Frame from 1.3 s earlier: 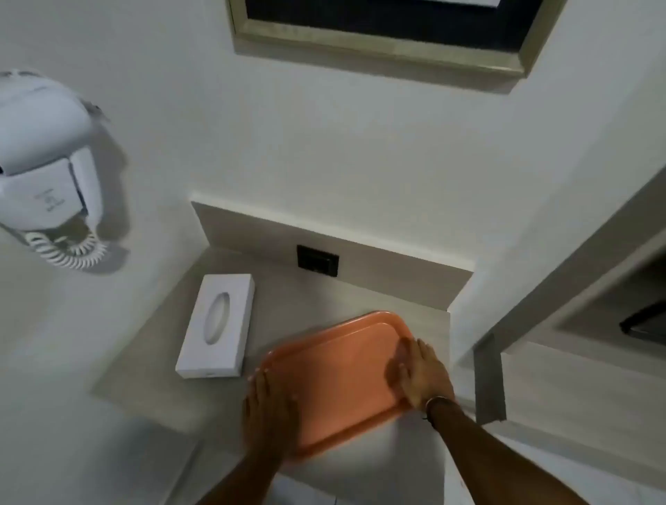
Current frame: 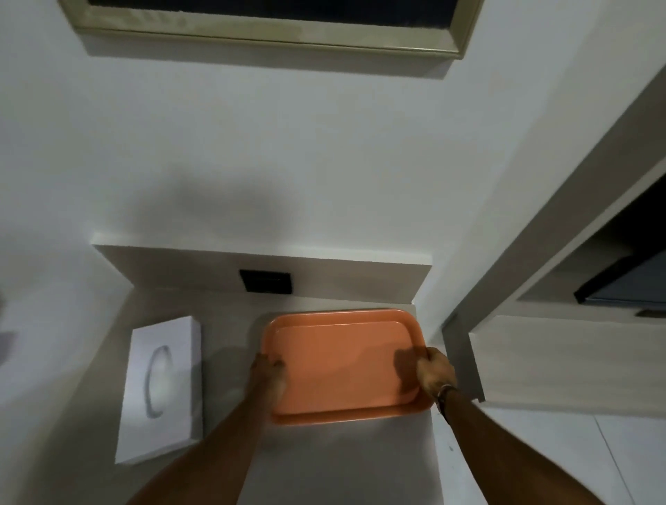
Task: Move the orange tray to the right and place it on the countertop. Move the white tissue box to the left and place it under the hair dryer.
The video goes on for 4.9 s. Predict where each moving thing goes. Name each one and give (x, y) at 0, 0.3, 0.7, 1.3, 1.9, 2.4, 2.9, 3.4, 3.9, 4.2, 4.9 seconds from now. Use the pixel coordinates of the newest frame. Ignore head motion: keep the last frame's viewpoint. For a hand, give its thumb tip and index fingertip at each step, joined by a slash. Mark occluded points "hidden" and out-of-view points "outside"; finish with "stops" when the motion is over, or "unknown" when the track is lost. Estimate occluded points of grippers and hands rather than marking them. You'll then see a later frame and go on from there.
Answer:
orange plastic tray: (346, 365) (349, 362) (349, 362) (348, 361) (352, 345) stops
white tissue box: (160, 386) (160, 386) (160, 386) (160, 386) (160, 386) (160, 386) (160, 386) (162, 382) (157, 368) (144, 340) (133, 335)
left hand: (280, 363)/(271, 362) (285, 352)/(283, 353) (290, 350)/(266, 335) (333, 449)/(316, 403) (339, 433)/(322, 387) (338, 429)/(318, 382) (220, 467)/(188, 423) (141, 433)/(101, 406) (137, 418)/(111, 393) (128, 381)/(105, 358) (105, 378)/(79, 351)
right hand: (421, 359)/(417, 356) (424, 363)/(419, 359) (420, 370)/(430, 357) (364, 446)/(374, 399) (365, 430)/(377, 386) (360, 430)/(375, 383) (266, 452)/(280, 397) (154, 428)/(189, 380) (145, 416)/(170, 372) (129, 380)/(153, 344) (125, 374)/(158, 337)

